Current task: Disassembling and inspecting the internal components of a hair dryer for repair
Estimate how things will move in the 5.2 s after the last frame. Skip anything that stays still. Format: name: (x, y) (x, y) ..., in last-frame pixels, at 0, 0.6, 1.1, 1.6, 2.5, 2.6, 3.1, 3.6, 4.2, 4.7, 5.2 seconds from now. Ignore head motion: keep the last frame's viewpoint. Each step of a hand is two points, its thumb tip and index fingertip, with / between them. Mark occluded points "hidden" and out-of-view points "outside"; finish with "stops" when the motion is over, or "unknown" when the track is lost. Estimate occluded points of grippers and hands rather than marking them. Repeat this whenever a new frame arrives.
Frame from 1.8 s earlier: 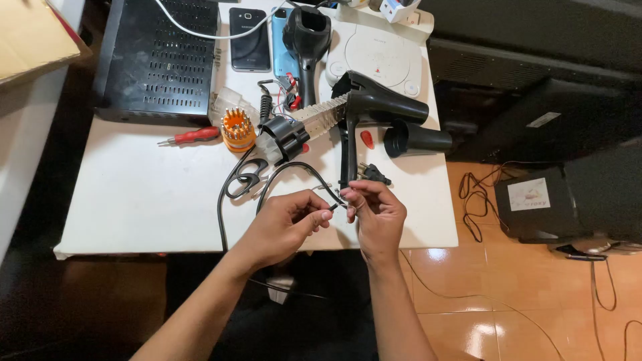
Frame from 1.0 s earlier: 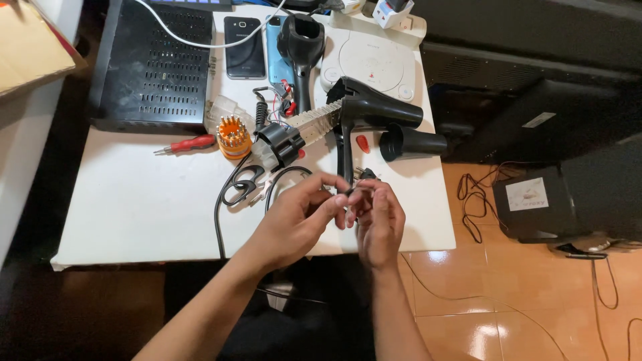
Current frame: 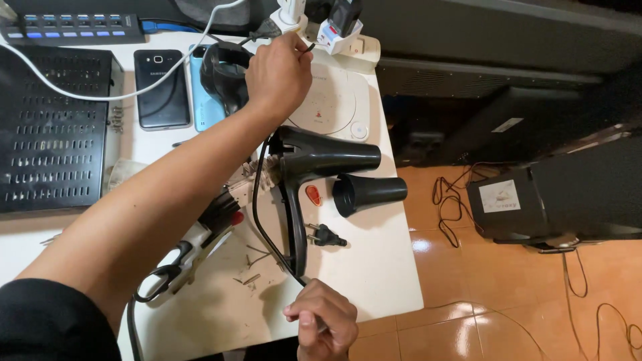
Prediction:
black power cord: (257, 216) (262, 215) (263, 215) (259, 238) (254, 320) (251, 314) (251, 306) (250, 310) (251, 302) (248, 301) (244, 297)
left hand: (304, 53)/(302, 55) (303, 54)/(300, 53) (301, 55)/(305, 61) (308, 60)/(305, 82) (227, 310)/(228, 294) (229, 316)/(230, 301) (233, 315)/(234, 306) (236, 323)/(232, 313) (235, 325)/(230, 313) (236, 327)/(230, 316) (245, 332)/(232, 327)
right hand: (302, 310)/(285, 315) (297, 315)/(281, 320) (295, 315)/(277, 317) (316, 349)/(315, 347) outside outside (374, 359)/(370, 356) outside/(341, 352) outside outside (246, 338)/(252, 311)

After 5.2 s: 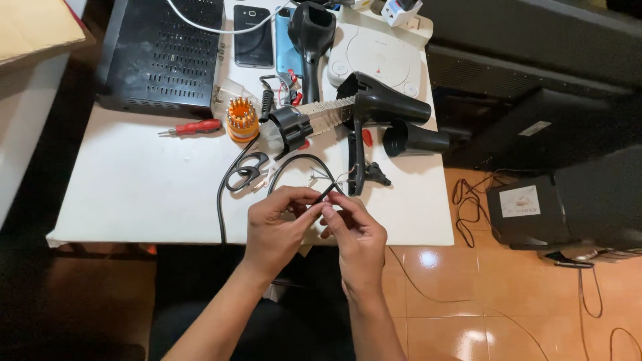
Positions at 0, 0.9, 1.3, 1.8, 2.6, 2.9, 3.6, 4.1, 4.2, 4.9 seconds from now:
black power cord: (329, 176) (327, 176) (334, 177) (302, 212) (300, 215) (302, 212) (298, 229) (296, 229) (294, 227) (290, 217)
black-handled scissors: (251, 172) (251, 172) (251, 172) (253, 172) (238, 174) (260, 227) (292, 183) (290, 189) (288, 190) (259, 189)
left hand: (327, 203)/(320, 195) (330, 204)/(319, 196) (306, 193)/(299, 176) (257, 193)/(255, 170) (235, 197)/(241, 174) (266, 258)/(281, 221) (291, 207)/(290, 178) (284, 213)/(285, 193) (283, 212)/(282, 194) (243, 201)/(246, 185)
right hand: (326, 209)/(330, 193) (352, 228)/(348, 217) (367, 186)/(361, 181) (366, 181)/(351, 171) (355, 178)/(343, 174) (375, 179)/(363, 176) (343, 176)/(331, 169) (342, 179)/(327, 178) (341, 180)/(326, 181) (346, 183)/(340, 179)

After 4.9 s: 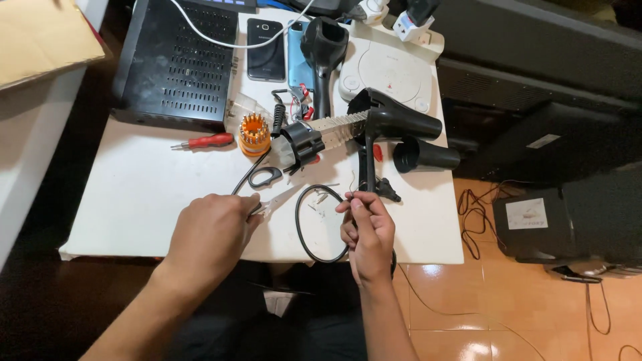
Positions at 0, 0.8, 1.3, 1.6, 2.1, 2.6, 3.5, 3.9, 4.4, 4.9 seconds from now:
black power cord: (300, 235) (337, 191) (329, 179) (329, 205) (329, 205) (332, 204) (331, 207) (329, 206) stops
left hand: (253, 218)/(256, 202) (339, 219)/(342, 204) (319, 222)/(334, 216) (315, 222)/(332, 219) (314, 221)/(332, 222) (323, 225)/(331, 220) (329, 230)/(327, 224) stops
right hand: (356, 202)/(350, 197) (348, 215)/(348, 204) (330, 207)/(329, 198) (330, 210)/(336, 186) (338, 211)/(343, 182) (327, 214)/(338, 192) (340, 202)/(342, 198) (333, 210)/(335, 197) (346, 211)/(349, 195) (362, 215)/(362, 210)

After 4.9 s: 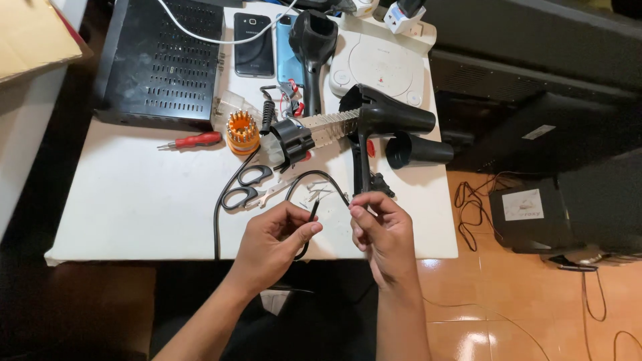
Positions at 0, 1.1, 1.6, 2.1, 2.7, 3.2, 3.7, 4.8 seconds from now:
black power cord: (316, 204) (321, 203) (322, 204) (317, 202) (316, 201) (323, 206) (324, 207) (328, 212)
right hand: (353, 210)/(353, 204) (331, 198)/(333, 193) (326, 205)/(331, 194) (388, 195)/(386, 194) (378, 195)/(377, 193) (335, 195)/(333, 190) (366, 190)/(354, 181) (357, 198)/(351, 194)

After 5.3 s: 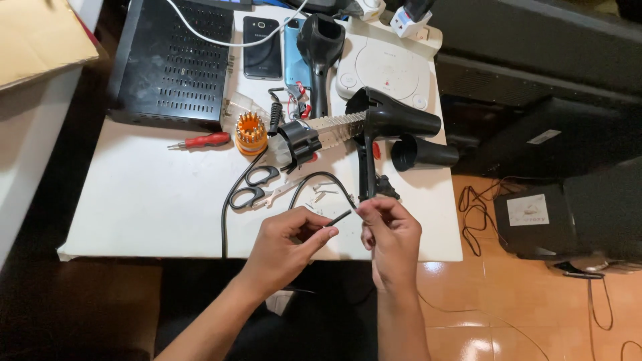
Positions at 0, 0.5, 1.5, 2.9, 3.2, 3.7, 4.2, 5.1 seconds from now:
black power cord: (341, 216) (312, 242) (306, 239) (344, 188) (349, 198) (345, 193) (350, 201) (338, 187)
left hand: (335, 232)/(331, 223) (335, 173)/(321, 144) (308, 157)/(296, 124) (343, 231)/(337, 239) (348, 241)/(346, 228) (331, 225)/(332, 229) (337, 233)/(338, 233) (343, 209)/(344, 205)
right hand: (363, 204)/(366, 205) (379, 201)/(372, 201) (373, 201)/(366, 192) (345, 209)/(350, 198) (360, 198)/(361, 198) (400, 192)/(398, 199) (365, 195)/(368, 196) (355, 206)/(355, 212)

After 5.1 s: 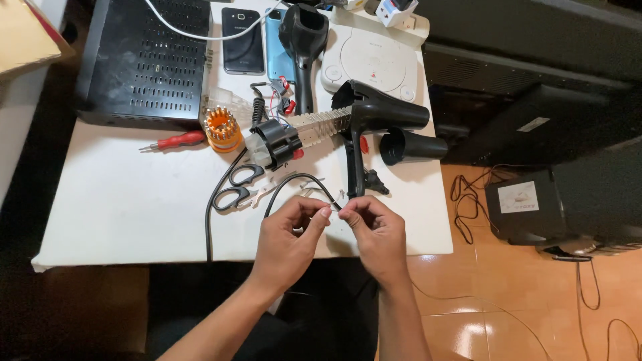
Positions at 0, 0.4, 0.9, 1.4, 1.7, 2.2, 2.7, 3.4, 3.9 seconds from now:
black power cord: (323, 188) (322, 191) (321, 192) (321, 190) (321, 196) (319, 198) (317, 196) (309, 191) (318, 195)
left hand: (327, 209)/(329, 206) (317, 205)/(321, 209) (316, 206)/(319, 210) (330, 218)/(332, 221) (331, 218)/(334, 221) (325, 214)/(330, 218) (336, 226)/(339, 225) (333, 225)/(334, 214) (317, 214)/(326, 224)
right hand: (341, 206)/(341, 212) (323, 222)/(338, 194) (337, 205)/(334, 210) (333, 212)/(334, 200) (346, 205)/(345, 197) (347, 215)/(342, 201) (343, 235)/(349, 235) (340, 213)/(337, 215) (359, 206)/(356, 206)

